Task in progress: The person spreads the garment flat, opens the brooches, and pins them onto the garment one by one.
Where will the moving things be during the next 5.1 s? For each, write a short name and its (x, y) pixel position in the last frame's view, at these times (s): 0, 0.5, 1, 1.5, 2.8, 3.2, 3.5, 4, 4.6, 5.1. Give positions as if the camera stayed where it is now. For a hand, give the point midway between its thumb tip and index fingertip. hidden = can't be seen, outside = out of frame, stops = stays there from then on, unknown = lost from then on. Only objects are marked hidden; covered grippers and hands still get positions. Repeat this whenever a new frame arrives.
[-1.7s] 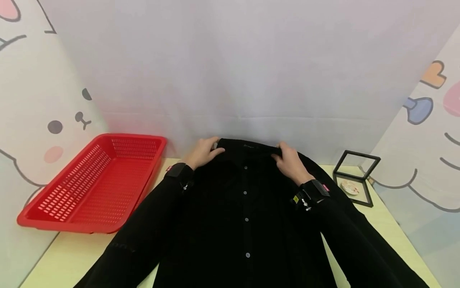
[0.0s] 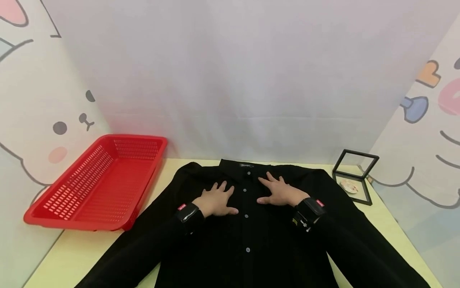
left hand: (239, 198) (232, 189) (197, 167) (186, 158) (178, 211) (155, 243) unknown
right hand: (260, 188) (263, 187) (275, 227) (277, 229) (277, 230) (277, 230) (278, 230) (309, 202) (310, 214) (310, 213)

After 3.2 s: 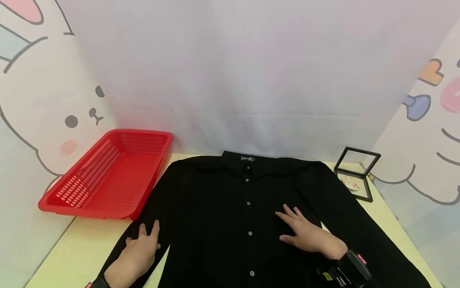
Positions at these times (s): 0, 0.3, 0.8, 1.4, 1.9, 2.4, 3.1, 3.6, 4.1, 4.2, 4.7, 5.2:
right hand: (278, 224) (279, 224) (309, 198) (310, 209) (310, 209) (311, 209) (311, 210) (311, 210) (312, 210) (313, 208) (305, 198) (309, 212)

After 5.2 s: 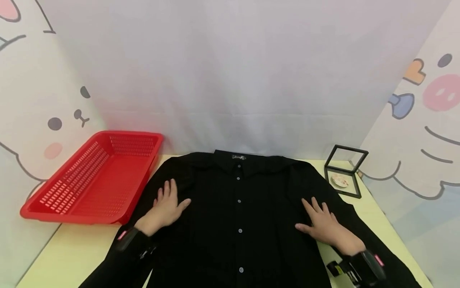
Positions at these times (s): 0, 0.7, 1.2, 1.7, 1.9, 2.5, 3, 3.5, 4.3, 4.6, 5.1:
left hand: (185, 191) (174, 237) (149, 260) (170, 223) (192, 186) (202, 181) unknown
right hand: (300, 210) (316, 240) (327, 240) (320, 238) (312, 222) (311, 223) (314, 234) (309, 212) (272, 168) (272, 159) (270, 160)

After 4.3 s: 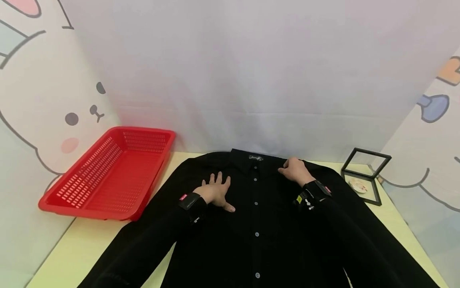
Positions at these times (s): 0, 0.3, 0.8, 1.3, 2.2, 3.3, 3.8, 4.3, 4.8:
right hand: (285, 170) (285, 160) (284, 162) (308, 165) (308, 155) (347, 217) unknown

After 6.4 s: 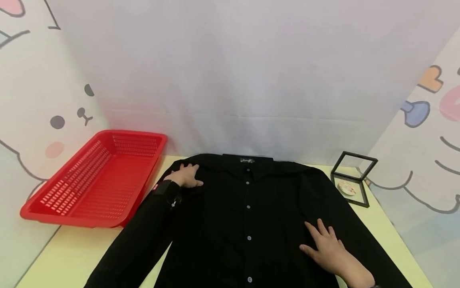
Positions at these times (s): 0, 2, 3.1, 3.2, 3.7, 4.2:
left hand: (204, 173) (201, 282) (225, 232) (223, 235) (224, 226) (226, 225)
right hand: (303, 234) (296, 274) (269, 231) (269, 234) (273, 229) (279, 224)

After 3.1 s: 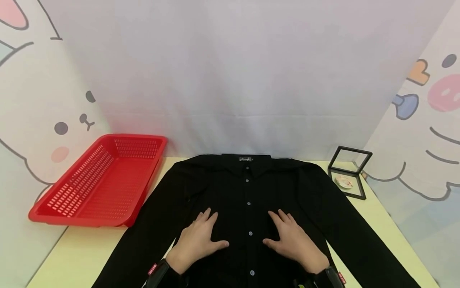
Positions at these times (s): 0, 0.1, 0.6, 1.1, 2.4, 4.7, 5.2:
right hand: (269, 226) (269, 228) (273, 223) (278, 218) (312, 200) (348, 179) (344, 183)

